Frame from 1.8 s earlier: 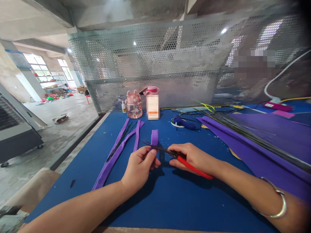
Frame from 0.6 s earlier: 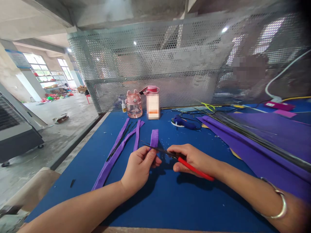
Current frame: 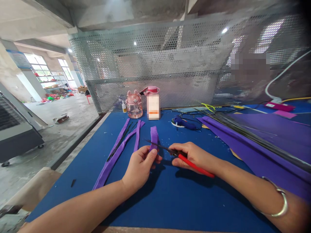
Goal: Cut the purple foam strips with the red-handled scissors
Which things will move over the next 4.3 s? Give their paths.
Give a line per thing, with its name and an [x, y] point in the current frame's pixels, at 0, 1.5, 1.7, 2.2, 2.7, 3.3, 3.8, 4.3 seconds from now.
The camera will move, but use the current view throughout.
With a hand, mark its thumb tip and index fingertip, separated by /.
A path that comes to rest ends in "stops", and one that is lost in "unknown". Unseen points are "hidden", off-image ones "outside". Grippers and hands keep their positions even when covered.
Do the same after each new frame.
right hand: [169, 163]/[171, 160] [175, 168]/[171, 163] [173, 167]/[171, 162] [177, 180]/[167, 160] [168, 166]/[170, 162] [172, 176]/[169, 158] [173, 172]/[171, 162] [168, 164]/[171, 160]

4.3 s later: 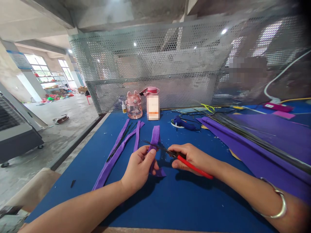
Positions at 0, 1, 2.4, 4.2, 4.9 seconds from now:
red-handled scissors: [177, 156] [172, 152] [175, 155] hidden [175, 149]
purple foam strip: [155, 140] hidden [158, 130] [160, 127] [163, 127]
right hand: [168, 165]/[171, 161] [174, 151]/[163, 148] [178, 156]/[165, 153] unknown

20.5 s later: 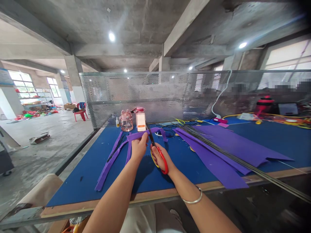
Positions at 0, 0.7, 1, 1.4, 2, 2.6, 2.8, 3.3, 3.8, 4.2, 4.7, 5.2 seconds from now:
right hand: [152, 146]/[150, 150] [153, 151]/[147, 147] [155, 151]/[146, 146] [157, 148]/[150, 149] [155, 147]/[151, 150] [155, 151]/[148, 148] [155, 152]/[148, 147] [154, 152]/[148, 148] [152, 147]/[151, 151] [150, 146]/[150, 149] [149, 146]/[150, 149] [157, 149]/[148, 147]

